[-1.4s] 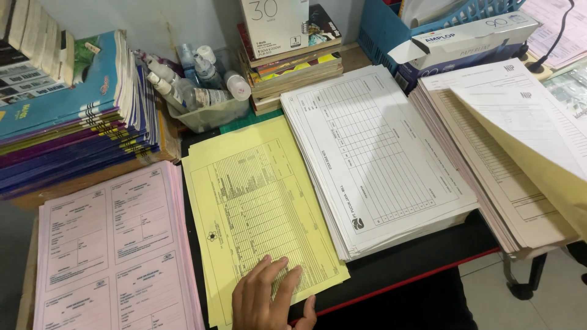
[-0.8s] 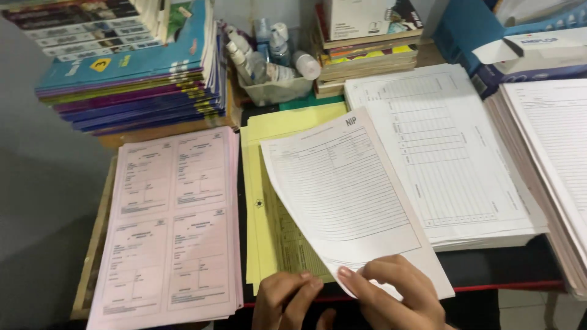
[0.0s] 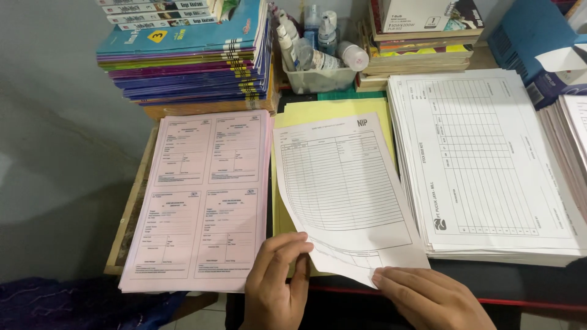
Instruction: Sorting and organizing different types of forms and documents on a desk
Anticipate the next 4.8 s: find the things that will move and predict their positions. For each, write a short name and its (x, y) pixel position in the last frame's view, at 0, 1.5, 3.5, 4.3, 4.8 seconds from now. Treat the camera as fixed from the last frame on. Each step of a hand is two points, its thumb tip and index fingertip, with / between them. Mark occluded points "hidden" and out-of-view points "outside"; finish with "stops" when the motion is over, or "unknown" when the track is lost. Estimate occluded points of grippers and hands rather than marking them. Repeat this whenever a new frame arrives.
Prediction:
white NIP form: (347, 194) (347, 178) (493, 150) (477, 158) (469, 158)
pink form with dense grid: hidden (316, 219) (283, 206) (189, 194) (196, 199)
left hand: (303, 253)/(310, 245) (344, 292)/(343, 277) (306, 309)/(307, 306) (169, 277)/(188, 268) (161, 297)/(156, 240)
right hand: (387, 298)/(375, 278) (440, 260)/(441, 251) (542, 231)/(531, 198) (495, 230)/(488, 224) (503, 230)/(488, 224)

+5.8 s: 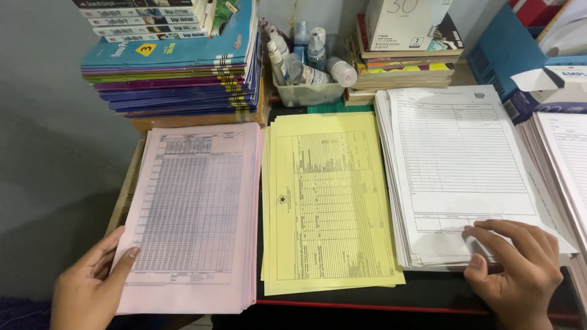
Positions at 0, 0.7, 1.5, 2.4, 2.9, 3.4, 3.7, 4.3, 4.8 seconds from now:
pink form with dense grid: (188, 215) (198, 212) (188, 214) (186, 213) (194, 209) (186, 211) (180, 208) (172, 202) (171, 199)
stack of pink forms: (191, 218) (224, 207) (197, 207) (181, 206) (191, 193) (166, 207) (145, 204) (120, 188) (122, 176)
left hand: (133, 253)/(121, 229) (99, 223)/(130, 216) (123, 220)/(133, 209) (115, 248)/(129, 217) (118, 248)/(132, 215) (123, 238)/(133, 214) (114, 236)/(123, 208) (75, 305)/(111, 214) (79, 293)/(125, 214)
right hand: (476, 246)/(469, 236) (464, 250)/(468, 263) (472, 235)/(474, 266) (470, 235)/(477, 275) (474, 231)/(479, 273) (486, 232)/(483, 253) (487, 233)/(481, 243) (464, 239)/(465, 234) (462, 246)/(466, 236)

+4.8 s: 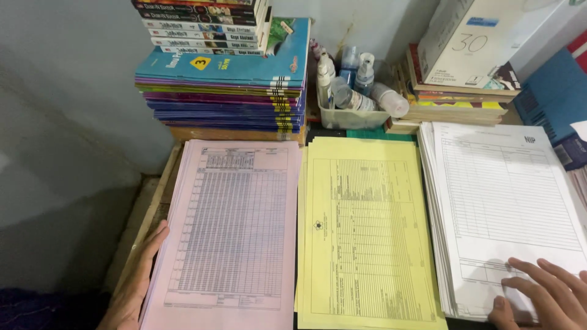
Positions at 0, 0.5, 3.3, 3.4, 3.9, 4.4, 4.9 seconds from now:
pink form with dense grid: (231, 229) (236, 235) (249, 245) (249, 245) (249, 245) (229, 223) (233, 234)
white NIP form: hidden hidden hidden (476, 257) (403, 241) (402, 232) (402, 237)
pink form with two tables: hidden hidden hidden hidden hidden (325, 230) (335, 253)
left hand: (125, 317)/(163, 227) (109, 310)/(163, 226) (133, 269)/(127, 246) (162, 292)/(158, 267) outside (285, 277)/(250, 236) (356, 329)/(360, 301)

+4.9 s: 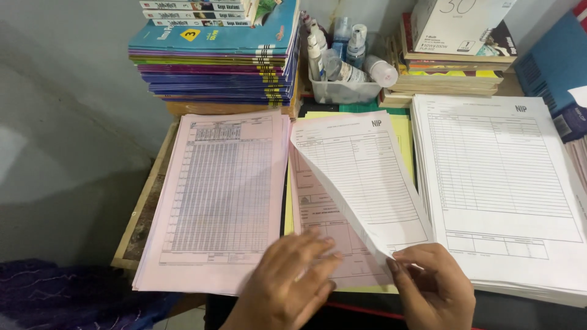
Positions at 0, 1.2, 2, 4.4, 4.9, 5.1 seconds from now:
white NIP form: (365, 183) (556, 170) (526, 172) hidden hidden hidden
pink form with two tables: (316, 215) (353, 201) (346, 197) (216, 200) (213, 207) (224, 206)
left hand: (334, 288)/(337, 258) (353, 284)/(373, 271) (333, 263)/(364, 257) (219, 294)/(240, 267) (215, 293)/(230, 290) (196, 294)/(215, 301)
right hand: (394, 263)/(395, 261) (561, 328)/(569, 297) (560, 271)/(538, 246) unknown

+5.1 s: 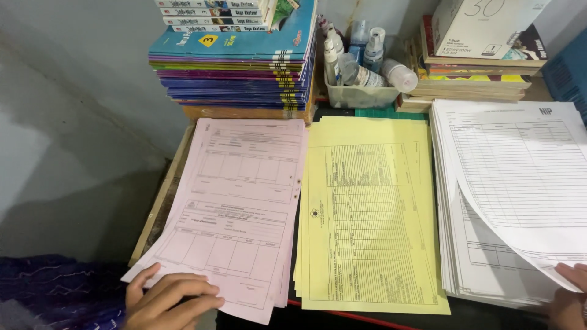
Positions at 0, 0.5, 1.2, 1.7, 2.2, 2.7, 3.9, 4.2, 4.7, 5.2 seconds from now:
white NIP form: hidden (523, 182) (538, 190) (573, 254) stops
stack of yellow forms: (369, 213) (369, 213) (369, 213) (369, 213) (370, 214) (367, 214) (379, 167) (394, 126) (434, 142) (431, 195)
left hand: (206, 298)/(224, 306) (203, 290)/(227, 281) (367, 328)/(365, 307) outside/(362, 297) (339, 310)/(326, 270) (330, 297)/(318, 259) (330, 296)/(315, 255) (328, 288)/(307, 241) outside/(366, 281) (359, 310)/(359, 301)

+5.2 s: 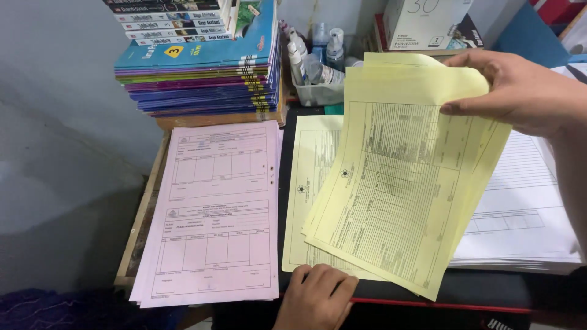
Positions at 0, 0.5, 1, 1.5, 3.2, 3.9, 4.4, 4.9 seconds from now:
stack of yellow forms: (404, 174) (402, 162) (370, 160) (351, 176) (353, 197) (342, 202) (339, 201) (340, 214)
left hand: (350, 287)/(350, 280) (359, 264)/(323, 222) (358, 267)/(337, 224) (360, 270)/(352, 237) unknown
right hand: (447, 107)/(436, 77) (449, 111)/(452, 74) (424, 103)/(403, 67) (379, 117)/(380, 87) (386, 125)/(372, 119) (344, 141)/(319, 109) (323, 135)/(311, 111) (357, 142)/(349, 142)

